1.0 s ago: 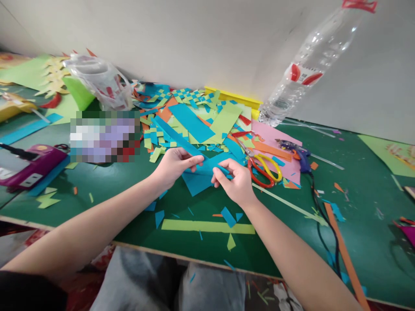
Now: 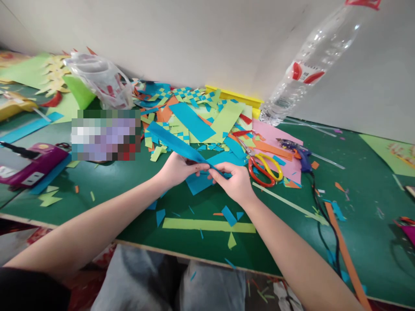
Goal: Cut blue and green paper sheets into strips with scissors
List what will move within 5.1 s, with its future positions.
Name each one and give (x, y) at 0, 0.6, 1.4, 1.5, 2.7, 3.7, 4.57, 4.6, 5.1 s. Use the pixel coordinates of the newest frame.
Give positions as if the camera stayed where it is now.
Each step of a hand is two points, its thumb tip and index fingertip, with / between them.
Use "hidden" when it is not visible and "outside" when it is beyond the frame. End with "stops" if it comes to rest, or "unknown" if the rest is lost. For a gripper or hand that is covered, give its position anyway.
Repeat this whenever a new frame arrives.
long blue paper strip: (187, 151) (196, 149) (195, 146) (192, 145) (192, 145) (194, 146) (192, 148) stops
left hand: (211, 166)/(204, 169) (210, 167)/(205, 172) (210, 164)/(203, 169) (209, 162)/(203, 167) (198, 144)/(192, 151) (191, 139)/(187, 145) (185, 136)/(181, 142) (185, 136)/(181, 142) (180, 131)/(174, 137)
right hand: (210, 171)/(210, 174) (211, 170)/(210, 173) (212, 169)/(212, 173) (211, 168)/(213, 172) (212, 170)/(216, 176) (213, 171)/(220, 176) stops

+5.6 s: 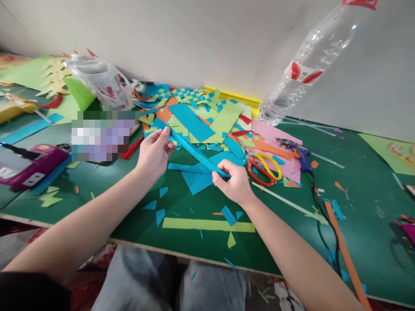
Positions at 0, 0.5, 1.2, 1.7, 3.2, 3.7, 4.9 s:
long blue paper strip: (190, 149) (190, 151) (202, 142) (253, 172) (253, 191) (248, 181) (237, 177)
left hand: (171, 125)/(166, 133) (168, 124)/(166, 133) (172, 128)/(167, 132) (208, 165)/(204, 162) (208, 172)/(206, 167) (206, 166)/(205, 162) (208, 170)/(205, 167)
right hand: (213, 172)/(220, 177) (214, 172)/(221, 177) (230, 154)/(230, 160) (213, 167)/(215, 165) (210, 170)/(211, 174) (210, 168)/(212, 175) (208, 172)/(212, 181)

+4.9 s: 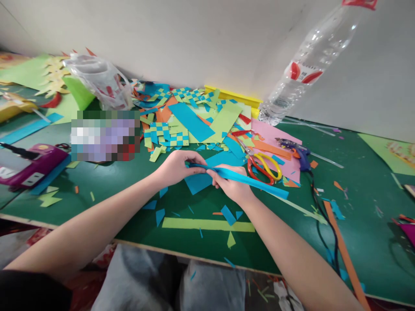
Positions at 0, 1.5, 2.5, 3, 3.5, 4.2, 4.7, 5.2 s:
long blue paper strip: (237, 177) (225, 173) (217, 165) (216, 167) (215, 167) (212, 165) (211, 164) (205, 162)
right hand: (208, 172)/(212, 181) (209, 169)/(209, 173) (211, 168)/(214, 172) (211, 168)/(212, 171) (211, 169)/(212, 174) (211, 169)/(213, 171) (212, 168)/(216, 176) (215, 166)/(214, 169)

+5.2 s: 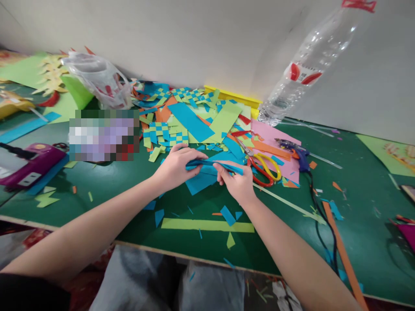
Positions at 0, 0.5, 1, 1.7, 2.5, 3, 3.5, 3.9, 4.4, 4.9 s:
long blue paper strip: (205, 162) (204, 162) (203, 160) (210, 156) (211, 156) (206, 123) (175, 128) (186, 150) (185, 158) (187, 155)
left hand: (202, 165)/(206, 160) (204, 165)/(206, 162) (202, 162)/(205, 160) (199, 160)/(201, 154) (195, 158)/(201, 153) (192, 146)/(196, 147) (201, 155)/(202, 154) (205, 168)/(204, 162) (207, 171)/(203, 168) (206, 169)/(202, 168)
right hand: (215, 166)/(213, 169) (215, 166)/(213, 169) (226, 159)/(221, 174) (243, 150)/(235, 166) (242, 148)/(235, 149) (237, 153)/(235, 142) (207, 172)/(210, 159) (207, 174)/(207, 166) (211, 171)/(210, 173) (209, 172)/(209, 174)

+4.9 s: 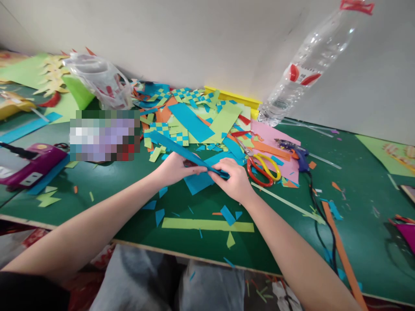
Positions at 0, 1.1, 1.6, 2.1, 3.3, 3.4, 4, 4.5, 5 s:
long blue paper strip: (187, 155) (194, 144) (197, 169) (199, 174) (188, 174) (188, 174) (188, 172) (187, 172) (185, 175)
scissors with red and yellow handles: (254, 160) (254, 160) (254, 160) (254, 160) (252, 160) (252, 159) (254, 157) (258, 156) (253, 174)
left hand: (207, 169)/(203, 168) (157, 125)/(152, 114) (201, 165)/(207, 162) (205, 177)/(208, 172) (206, 177)/(210, 173) (206, 177)/(210, 173) (207, 175)/(210, 172) (204, 171)/(208, 169) (205, 171)/(209, 168)
right hand: (210, 172)/(210, 174) (223, 156)/(221, 162) (212, 171)/(213, 176) (216, 167)/(218, 167) (252, 164)/(258, 162) (252, 163)/(258, 160) (257, 165)/(265, 160) (264, 168)/(265, 157) (257, 185)/(256, 170)

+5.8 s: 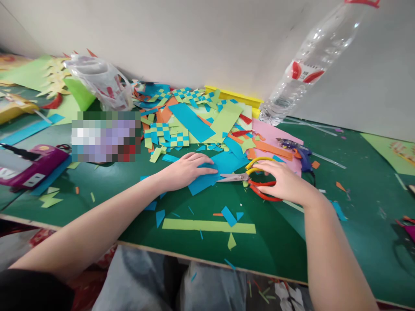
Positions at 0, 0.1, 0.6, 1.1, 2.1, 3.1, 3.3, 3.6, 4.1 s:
scissors with red and yellow handles: (250, 177) (250, 177) (250, 177) (249, 177) (239, 180) stops
left hand: (200, 170)/(217, 173) (198, 170)/(217, 173) (197, 170)/(217, 173) (196, 170)/(217, 173) (196, 170)/(217, 173) (206, 170)/(218, 165) (201, 173)/(212, 167) (201, 173)/(212, 163) (200, 172)/(216, 172)
right hand: (256, 186)/(250, 170) (256, 185)/(249, 169) (259, 184)/(251, 168) (257, 184)/(250, 168) (247, 189)/(241, 176) stops

